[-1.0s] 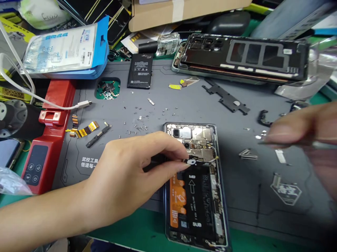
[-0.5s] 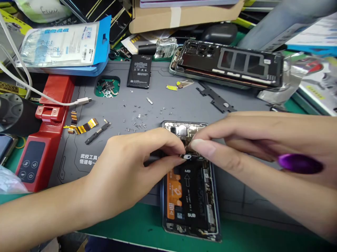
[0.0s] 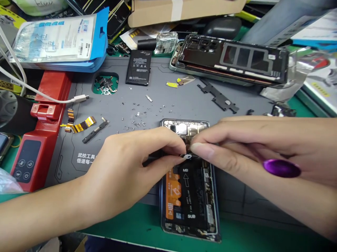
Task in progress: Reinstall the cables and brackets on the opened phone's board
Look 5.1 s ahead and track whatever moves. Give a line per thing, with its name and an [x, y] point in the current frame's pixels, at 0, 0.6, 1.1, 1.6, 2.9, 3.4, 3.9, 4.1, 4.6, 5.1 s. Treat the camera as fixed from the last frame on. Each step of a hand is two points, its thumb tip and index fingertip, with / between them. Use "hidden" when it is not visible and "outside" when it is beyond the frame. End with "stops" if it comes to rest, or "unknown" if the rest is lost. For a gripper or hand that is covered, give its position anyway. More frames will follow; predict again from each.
purple-handled screwdriver: [275, 164] [251, 164] [247, 160] [250, 160] hidden hidden [309, 140] [310, 150] [306, 178] [300, 211]
thin white antenna cable: hidden hidden hidden hidden [190, 147] [190, 144] [185, 146] [186, 148] [188, 152] [179, 161]
left hand: [172, 156]/[179, 160] [173, 151]/[179, 158] [172, 149]/[178, 155] [171, 151]/[179, 156] [165, 153]/[180, 150] [160, 145]/[179, 143] [161, 151]/[177, 144] [168, 155]/[181, 146] [171, 155]/[194, 144] [167, 150]/[189, 147]
right hand: [203, 157]/[199, 154] [188, 142]/[198, 149] [193, 146]/[200, 151] [195, 145]/[198, 150] unknown

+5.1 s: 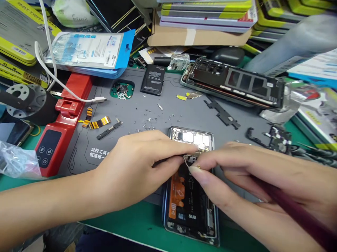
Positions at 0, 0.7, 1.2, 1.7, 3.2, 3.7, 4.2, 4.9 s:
purple-handled screwdriver: [292, 209] [299, 175] [283, 164] [279, 162] [278, 167] [285, 168] [280, 167] [272, 164]
thin white antenna cable: [187, 162] [195, 153] [193, 151] [196, 149] [198, 152] [195, 149] stops
left hand: [177, 152]/[197, 151] [180, 156]/[192, 153] [181, 148]/[201, 151] [181, 150]/[197, 153] [180, 149]/[190, 154] [178, 147]/[194, 152] stops
right hand: [203, 170]/[203, 169] [204, 162]/[210, 159] [203, 156]/[211, 151] [197, 151]/[203, 145] [199, 158]/[203, 144] [195, 149]/[203, 141] [192, 146]/[201, 138] [191, 163]/[196, 139]

